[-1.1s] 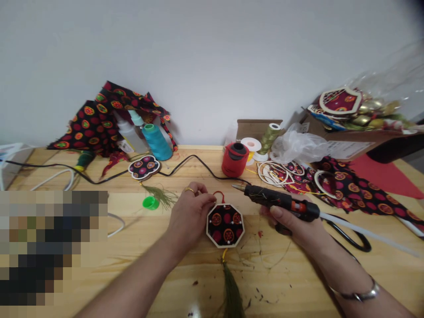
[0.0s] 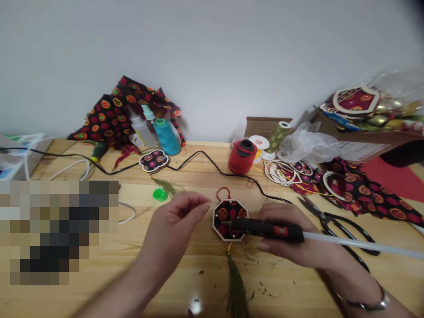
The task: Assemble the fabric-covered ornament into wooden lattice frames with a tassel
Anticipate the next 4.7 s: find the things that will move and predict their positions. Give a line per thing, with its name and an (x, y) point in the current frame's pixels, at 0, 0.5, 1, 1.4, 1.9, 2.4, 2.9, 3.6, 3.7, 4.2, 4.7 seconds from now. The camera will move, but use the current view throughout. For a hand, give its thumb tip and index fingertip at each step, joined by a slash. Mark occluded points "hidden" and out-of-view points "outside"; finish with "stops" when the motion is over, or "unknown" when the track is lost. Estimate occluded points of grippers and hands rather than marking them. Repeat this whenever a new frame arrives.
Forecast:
black hot glue gun: (268, 229) (288, 209) (272, 223) (266, 225) (264, 225) (264, 224) (263, 225) (267, 226) (267, 226) (306, 198) (304, 200)
left hand: (208, 203)/(209, 203) (208, 211)/(211, 212) (213, 213)/(217, 216) (214, 215)/(220, 217) (215, 215)/(220, 218) (215, 215)/(220, 217) (215, 215)/(219, 217) (215, 214)/(220, 216) (215, 215)/(220, 216) (222, 217)/(230, 218) (220, 219)/(230, 218)
right hand: (256, 246)/(264, 239) (273, 218)/(282, 224) (258, 234)/(280, 238) (253, 235)/(273, 237) (250, 234)/(268, 236) (251, 234)/(267, 236) (250, 234)/(265, 235) (254, 236)/(269, 237) (255, 237)/(270, 239) (305, 205)/(285, 205) (302, 205)/(282, 209)

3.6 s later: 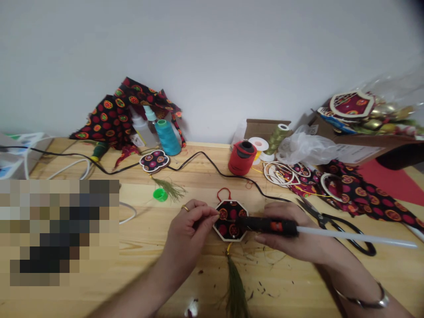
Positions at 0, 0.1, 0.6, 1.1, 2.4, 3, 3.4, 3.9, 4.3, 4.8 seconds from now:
black hot glue gun: (266, 226) (266, 226) (305, 199) (302, 200) (302, 201) (301, 201) (302, 201) (300, 201) (300, 201) (300, 197)
left hand: (215, 214)/(220, 216) (215, 215)/(221, 216) (222, 217)/(230, 219) (220, 219)/(230, 218) (209, 230)/(220, 219) (211, 229)/(224, 218) (207, 224)/(218, 210) (210, 229)/(224, 214) (212, 224)/(218, 203) (237, 238)/(220, 192)
right hand: (254, 236)/(269, 237) (255, 237)/(269, 239) (304, 205)/(284, 206) (301, 205)/(282, 210) (300, 207)/(283, 211) (297, 209)/(282, 210) (298, 208)/(283, 209) (296, 208)/(281, 209) (295, 208)/(281, 207) (292, 203)/(278, 206)

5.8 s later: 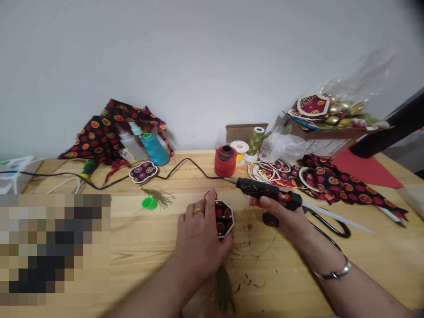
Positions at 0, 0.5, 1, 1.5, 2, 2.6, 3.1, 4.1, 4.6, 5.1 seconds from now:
black hot glue gun: (268, 193) (267, 193) (269, 191) (266, 192) (266, 193) (261, 199) (257, 205) (271, 187) stops
wood-framed fabric ornament with red loop and tassel: (222, 219) (220, 218) (226, 226) (235, 237) (238, 238) (235, 239) (235, 244) (213, 222) stops
left hand: (225, 224)/(212, 191) (224, 224)/(211, 189) (228, 219)/(229, 208) (225, 222)/(235, 228) (225, 225)/(238, 230) (229, 232)/(222, 209) (231, 234)/(236, 234) (206, 213)/(206, 216) (205, 215)/(200, 209) (216, 234)/(209, 197)
right hand: (258, 199)/(253, 201) (256, 199)/(252, 201) (247, 214)/(239, 192) (246, 214)/(251, 211) (244, 215)/(250, 212) (243, 222)/(246, 216) (242, 226)/(243, 218) (251, 196)/(253, 199) (250, 197)/(253, 199) (249, 197)/(249, 200)

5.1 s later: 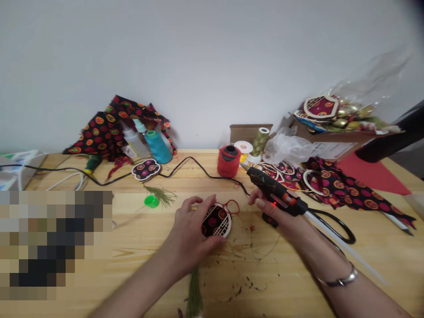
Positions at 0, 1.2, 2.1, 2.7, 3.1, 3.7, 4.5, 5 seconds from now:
black hot glue gun: (275, 191) (241, 198) (258, 190) (255, 206) (253, 206) (249, 213) (245, 216) (244, 217)
wood-framed fabric ornament with red loop and tassel: (217, 222) (213, 221) (217, 224) (213, 230) (213, 230) (219, 229) (220, 227) (221, 226)
left hand: (217, 234)/(211, 197) (218, 236)/(214, 204) (222, 235)/(215, 205) (191, 226)/(188, 214) (200, 240)/(198, 225) (218, 246)/(209, 204) (220, 243)/(213, 203) (218, 242)/(213, 203)
right hand: (253, 198)/(252, 201) (241, 207)/(238, 204) (249, 194)/(252, 194) (242, 221)/(239, 212) (240, 218)/(239, 212) (238, 232)/(240, 218) (238, 232)/(236, 216) (237, 232)/(236, 218)

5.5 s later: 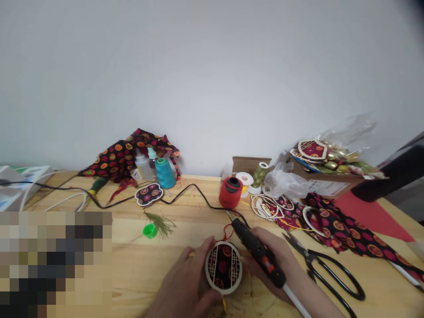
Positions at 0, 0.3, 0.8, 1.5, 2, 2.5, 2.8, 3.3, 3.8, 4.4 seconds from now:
black hot glue gun: (257, 251) (260, 246) (258, 250) (259, 247) (251, 253) (249, 253) (246, 254) (245, 250) (261, 252) (271, 252)
left hand: (212, 288)/(213, 238) (217, 287)/(214, 236) (229, 286)/(221, 234) (231, 285)/(219, 235) (233, 289)/(220, 233) (225, 295)/(219, 236) (226, 292)/(220, 236) (228, 289)/(220, 235) (228, 295)/(216, 235) (224, 162)/(223, 157)
right hand: (245, 256)/(251, 254) (245, 255)/(248, 250) (244, 255)/(243, 249) (244, 254)/(244, 249) (243, 260)/(245, 256) (239, 266)/(239, 250) (239, 273)/(240, 255) (237, 271)/(241, 253) (246, 254)/(250, 251) (251, 247)/(251, 245)

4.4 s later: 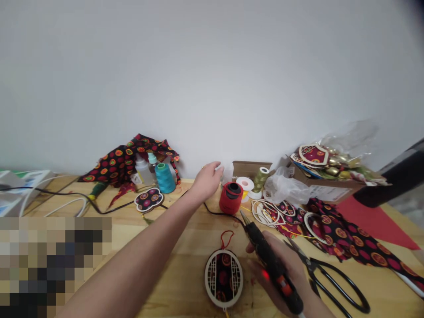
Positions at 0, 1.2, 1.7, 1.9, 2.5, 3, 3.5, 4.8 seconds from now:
black hot glue gun: (272, 263) (227, 284) (236, 277) (237, 275) (237, 272) (239, 273) (284, 279) (256, 270)
long narrow cardboard box of beads: (250, 170) (250, 170) (250, 170) (251, 171) (254, 156) (256, 140) (204, 201) (176, 235)
small translucent plastic container: (227, 174) (200, 178) (201, 172) stops
left hand: (224, 167)/(224, 163) (204, 177)/(202, 171) (236, 167)/(234, 161) (240, 169)/(239, 163) unknown
right hand: (251, 257)/(251, 255) (226, 279)/(219, 282) (238, 285)/(230, 281) (242, 281)/(232, 278) (240, 280)/(230, 273) (230, 281)/(231, 272) (256, 273)/(254, 264) (240, 269)/(250, 276)

